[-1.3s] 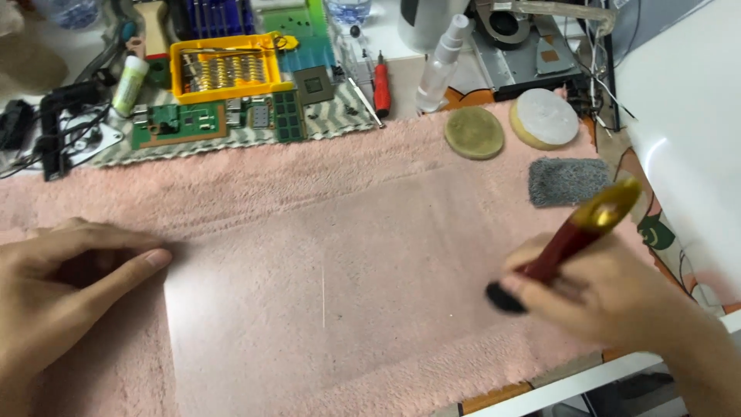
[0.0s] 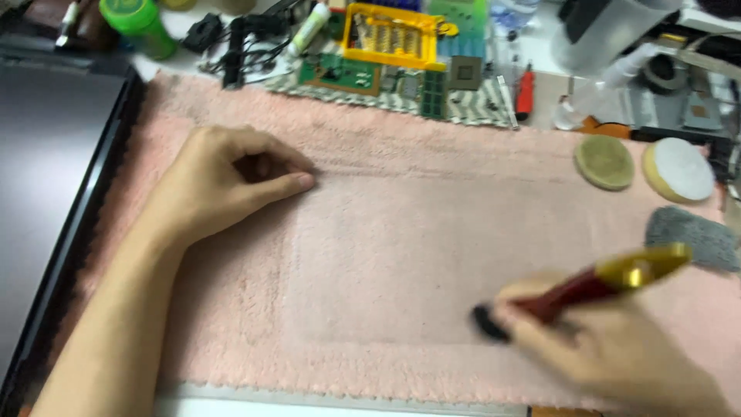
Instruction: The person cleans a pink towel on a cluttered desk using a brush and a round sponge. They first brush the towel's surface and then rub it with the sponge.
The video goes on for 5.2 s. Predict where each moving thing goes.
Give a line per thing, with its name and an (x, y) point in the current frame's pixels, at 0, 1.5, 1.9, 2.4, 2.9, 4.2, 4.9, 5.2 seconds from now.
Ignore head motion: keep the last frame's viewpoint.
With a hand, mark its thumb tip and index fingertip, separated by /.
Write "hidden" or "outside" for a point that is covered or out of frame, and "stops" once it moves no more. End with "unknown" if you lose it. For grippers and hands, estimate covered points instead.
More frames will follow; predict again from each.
red and gold handled paintbrush: (573, 292) (393, 316) (371, 238) hidden hidden hidden (540, 166) (530, 185)
left hand: (312, 186)/(314, 172) (247, 112)/(308, 160) (257, 114)/(311, 159) (307, 165)/(314, 166) (314, 180)/(324, 169) (323, 197)/(337, 149) (317, 203)/(333, 155) (312, 202)/(327, 149)
right hand: (503, 325)/(492, 317) (387, 327)/(382, 332) (322, 252)/(319, 260) (348, 313)/(345, 320) unknown

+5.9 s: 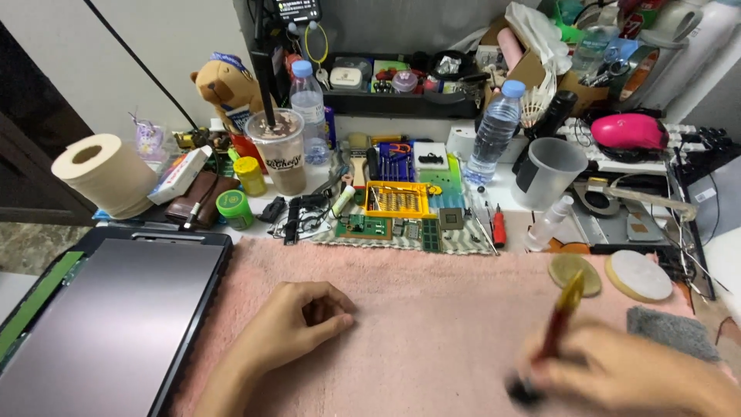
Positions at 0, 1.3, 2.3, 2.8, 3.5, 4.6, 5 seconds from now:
red and gold handled paintbrush: (552, 336) (589, 268) (386, 279) (625, 281) (424, 285) (551, 301) (437, 312)
left hand: (351, 321)/(354, 317) (345, 318)/(352, 310) (333, 313)/(361, 290) (344, 300)/(361, 290) (345, 300)/(360, 285) (354, 308)/(359, 290) (354, 304)/(360, 292)
right hand: (533, 367)/(529, 375) (564, 284)/(555, 289) (360, 289)/(361, 307) (573, 286)/(577, 301) (404, 301)/(409, 303) (499, 317)/(503, 320) (414, 328)/(425, 345)

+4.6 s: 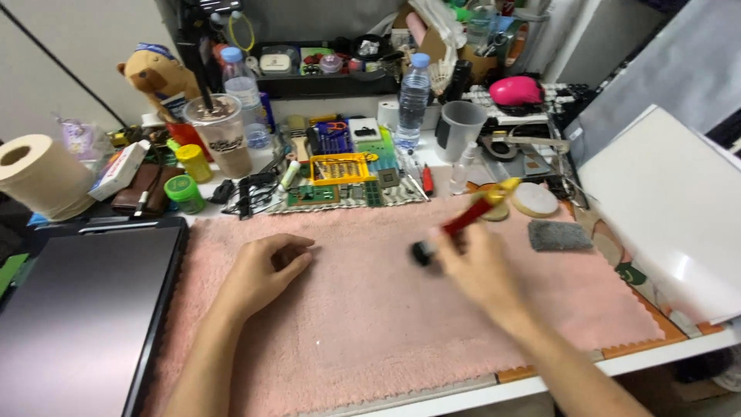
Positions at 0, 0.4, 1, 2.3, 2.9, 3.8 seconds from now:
red and gold handled paintbrush: (463, 220) (379, 248) (350, 283) (541, 275) (663, 252) (590, 255)
left hand: (309, 258)/(312, 244) (309, 257)/(313, 247) (309, 259)/(316, 248) (317, 272)/(321, 267) (307, 247)/(319, 242) (270, 250)/(279, 234)
right hand: (427, 241)/(432, 245) (362, 264)/(373, 276) (340, 293)/(354, 310) (491, 285)/(492, 295) (600, 251)/(606, 253) (597, 241)/(567, 220)

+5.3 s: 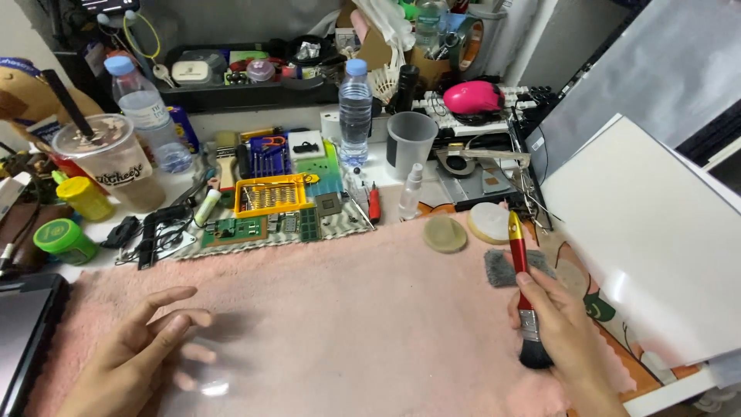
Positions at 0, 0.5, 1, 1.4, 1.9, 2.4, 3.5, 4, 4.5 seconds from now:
red and gold handled paintbrush: (524, 290) (522, 289) (578, 295) hidden hidden hidden hidden hidden hidden
round olive-green sponge: (445, 234) (445, 234) (445, 234) (445, 234) (441, 221) (261, 286) (225, 329) stops
clear plastic sheet: (359, 330) (347, 326) (336, 337) (350, 345) stops
left hand: (181, 322)/(197, 293) (180, 320)/(193, 293) (182, 329)/(199, 302) (205, 326)/(196, 288) (213, 330)/(207, 300) (210, 371)/(188, 289) (216, 367)/(185, 278) (220, 368)/(196, 286) (221, 372)/(211, 305)
right hand: (521, 276)/(503, 256) (520, 276)/(503, 257) (568, 296)/(567, 258) (510, 275)/(508, 267) (455, 232)/(445, 219) (286, 289)/(273, 262) (263, 347)/(206, 332) (271, 348)/(200, 333) (253, 359)/(194, 340)

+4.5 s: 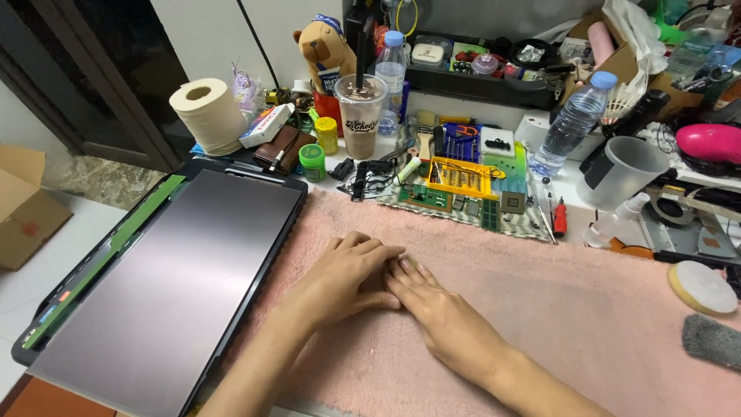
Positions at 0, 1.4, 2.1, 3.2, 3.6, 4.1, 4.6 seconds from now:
round olive-green sponge: (405, 276) (420, 267) (420, 296) (448, 297) (481, 352) (480, 329) (524, 285)
left hand: (401, 307)/(403, 251) (400, 291)/(405, 257) (401, 288)/(403, 259) (427, 302)/(428, 270) (430, 296)/(438, 272) (461, 304)/(460, 274) (475, 309)/(482, 273)
right hand: (418, 309)/(383, 273) (408, 295)/(399, 253) (454, 330)/(397, 286) (486, 345)/(427, 289) (511, 397)/(461, 344) (514, 388)/(461, 325) (536, 320)/(500, 274)

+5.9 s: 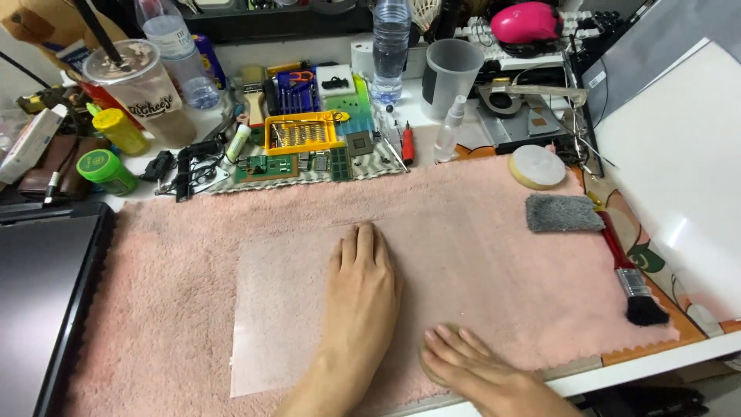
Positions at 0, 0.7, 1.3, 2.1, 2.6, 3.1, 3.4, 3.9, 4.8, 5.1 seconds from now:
round olive-green sponge: (446, 359) (470, 334) (466, 239) (471, 269) (263, 248) (244, 264) (244, 265) (254, 262) (297, 255) (380, 236)
left hand: (391, 268)/(375, 227) (426, 268)/(417, 231) (426, 263)/(417, 230) (373, 253)/(369, 243) (242, 337)/(236, 303) (250, 339)/(243, 307) (251, 336)/(242, 310) (253, 335)/(238, 315) (265, 337)/(251, 301) (266, 340)/(252, 303)
right hand: (470, 381)/(425, 351) (490, 384)/(449, 327) (496, 272)/(443, 238) (480, 272)/(462, 252) (271, 280)/(231, 252) (231, 298)/(214, 257) (229, 307)/(213, 259) (235, 307)/(224, 259) (309, 279)/(274, 253) (411, 261)/(360, 235)

